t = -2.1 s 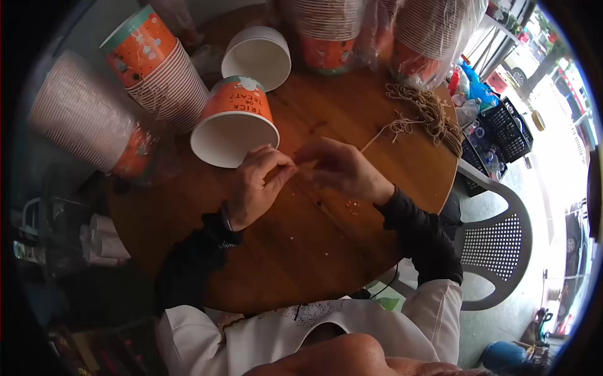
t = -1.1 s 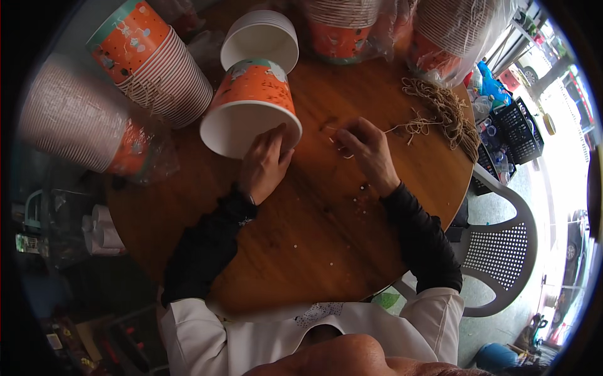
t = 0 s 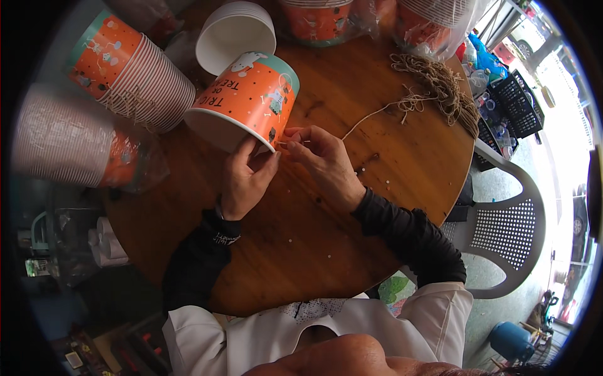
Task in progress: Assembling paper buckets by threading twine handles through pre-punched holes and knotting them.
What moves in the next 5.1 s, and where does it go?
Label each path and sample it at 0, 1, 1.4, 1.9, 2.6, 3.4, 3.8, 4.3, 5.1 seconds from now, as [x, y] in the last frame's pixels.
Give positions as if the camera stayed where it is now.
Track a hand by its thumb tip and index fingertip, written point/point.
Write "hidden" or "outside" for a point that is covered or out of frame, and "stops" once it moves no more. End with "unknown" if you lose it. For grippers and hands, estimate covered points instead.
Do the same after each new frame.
orange Halloween paper bucket: [244, 102] [229, 110] [227, 102] [232, 94] [244, 82] [245, 81] [256, 77] [260, 78] [264, 78]
piece of tan twine: [350, 133] [349, 126] [353, 119] [361, 108] [318, 107] [325, 105] [310, 117] stops
left hand: [278, 154]/[274, 130] [274, 145]/[274, 139] [296, 118]/[296, 109] [303, 114]/[304, 105] [293, 109]/[292, 107] [289, 108]/[288, 104] [300, 118]/[303, 114] [305, 120]/[308, 120] [299, 119]/[301, 113]
right hand: [292, 143]/[288, 141] [288, 145]/[286, 133] [300, 140]/[297, 131] [323, 125]/[319, 116] [322, 120]/[326, 110] [346, 105]/[350, 98] [320, 130]/[316, 123] [319, 118]/[315, 113] [320, 120]/[319, 114]

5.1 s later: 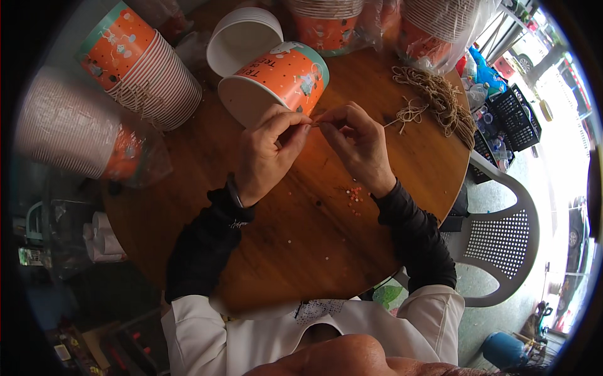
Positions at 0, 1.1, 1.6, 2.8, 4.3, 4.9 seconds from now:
orange Halloween paper bucket: [275, 83] [280, 81] [277, 80] [291, 101] [289, 183] [247, 125]
piece of tan twine: [315, 122] [316, 143] [311, 131] [331, 124] [328, 60] [286, 81]
left hand: [305, 124]/[307, 119] [307, 122]/[313, 120] [298, 122]/[299, 119] [276, 97]/[291, 81] [302, 114]/[295, 114] [214, 88]/[209, 86]
right hand: [325, 126]/[325, 120] [327, 124]/[326, 115] [326, 119]/[324, 123] [353, 112]/[349, 109] [358, 13]/[360, 1] [385, 122]/[384, 119]

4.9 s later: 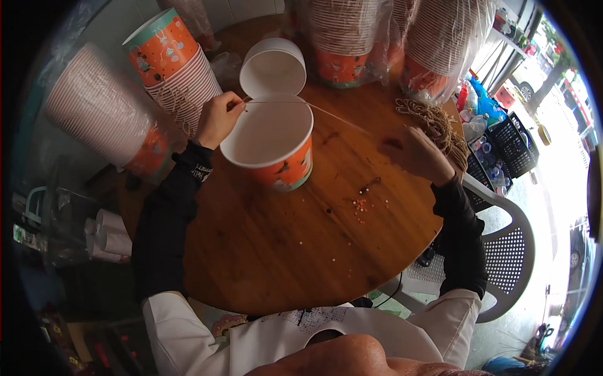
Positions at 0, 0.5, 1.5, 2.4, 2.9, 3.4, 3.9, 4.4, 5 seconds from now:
orange Halloween paper bucket: [269, 141] [273, 125] [273, 125] [268, 126] [272, 126] [274, 128] [275, 132] [294, 120] [293, 121]
piece of tan twine: [309, 105] [315, 130] [308, 124] [307, 115] [311, 118] [314, 124] [291, 130] [309, 117] [303, 115]
left hand: [247, 105]/[242, 102] [299, 170]/[315, 172] [314, 176]/[311, 173] [301, 144]/[303, 128] [305, 148]/[305, 132] [296, 152]/[300, 150] [302, 160]/[304, 155] [286, 143]/[293, 127] [294, 147]/[299, 139]
right hand: [387, 143]/[387, 141] [352, 136]/[344, 147] [325, 179]/[326, 170] [318, 141]/[312, 141] [312, 144]/[308, 144] [305, 161]/[308, 155] [324, 138]/[323, 128] [300, 158]/[301, 150] [310, 150]/[305, 141]

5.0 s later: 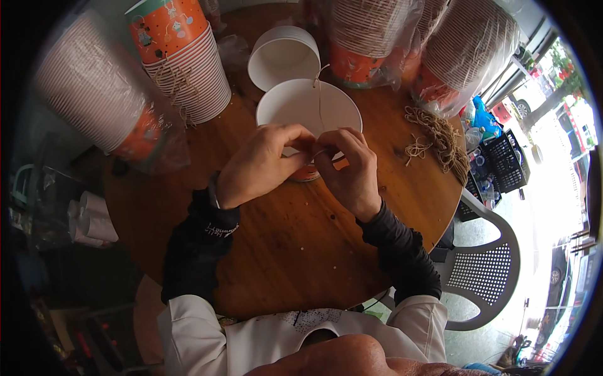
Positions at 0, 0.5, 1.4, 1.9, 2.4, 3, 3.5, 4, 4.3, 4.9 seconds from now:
orange Halloween paper bucket: [309, 120] [307, 124] [318, 128] [314, 130] [315, 132] [317, 129] [319, 128] [319, 130] [321, 131] [326, 133]
piece of tan twine: [321, 115] [317, 114] [326, 126] [322, 128] [317, 130] [326, 127] [329, 125] [333, 127] stops
left hand: [308, 148]/[313, 141] [312, 141]/[313, 141] [326, 156]/[328, 155] [319, 160]/[318, 152] [311, 146]/[309, 150] [330, 159]/[333, 159] [322, 143]/[329, 147] [319, 141]/[319, 137] [322, 143]/[326, 134] [323, 144]/[330, 148]
right hand: [324, 154]/[321, 144] [341, 146]/[343, 135] [339, 156]/[340, 145] [344, 145]/[349, 143] [348, 145]/[351, 142] [332, 155]/[336, 147] [330, 153]/[334, 144] [334, 155]/[339, 148] stops

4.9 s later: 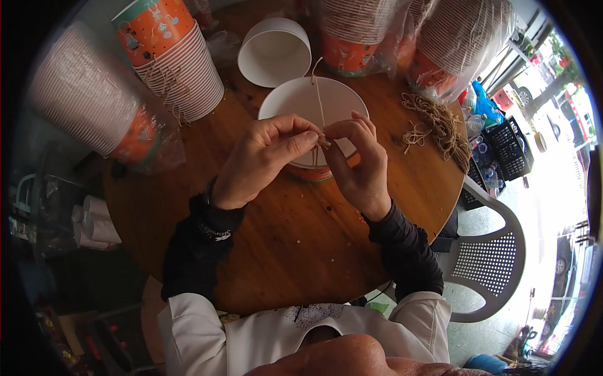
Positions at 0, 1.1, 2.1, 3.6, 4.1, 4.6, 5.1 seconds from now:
orange Halloween paper bucket: [314, 122] [318, 127] [318, 127] [310, 118] [253, 65] outside [147, 3]
piece of tan twine: [322, 117] [337, 119] [332, 113] [315, 70] [242, 7] hidden hidden
left hand: [312, 133]/[320, 137] [321, 158]/[318, 153] [333, 154]/[329, 145] [311, 150]/[317, 143] [226, 87]/[222, 78] [121, 31]/[124, 30] [130, 36]/[126, 41]
right hand: [327, 145]/[329, 136] [346, 131]/[345, 127] [336, 142]/[336, 130] [365, 132]/[361, 122] [333, 161]/[329, 139] [322, 173]/[313, 150] [317, 182]/[309, 162]

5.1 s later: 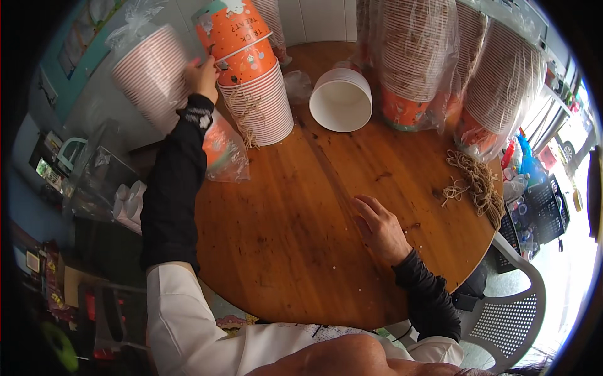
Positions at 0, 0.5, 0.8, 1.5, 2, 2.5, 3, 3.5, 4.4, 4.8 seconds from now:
orange Halloween paper bucket: [232, 28] [239, 48] [242, 54] stops
orange Halloween paper bucket: [341, 101] [341, 101] [341, 101] [339, 101] [340, 106] [330, 123] [321, 145] stops
piece of tan twine: hidden hidden hidden hidden [450, 191] [444, 196] [453, 191] [433, 195] [426, 191] [410, 186]
left hand: [215, 55]/[210, 58] [232, 33]/[226, 16] [259, 55]/[255, 37] [315, 113]/[306, 114] [315, 120]/[311, 119] [307, 141]/[301, 132] [286, 137]/[291, 126] [391, 183]/[388, 187] [379, 191]/[378, 191] [359, 194]/[359, 195]
right hand: [361, 218]/[357, 199] [359, 218]/[354, 202] [365, 215]/[361, 199] [438, 178]/[438, 169] [459, 190]/[460, 186] [447, 190]/[449, 186] [447, 201]/[446, 196] [393, 188]/[393, 180] [391, 195]/[394, 188] [469, 166]/[471, 164]

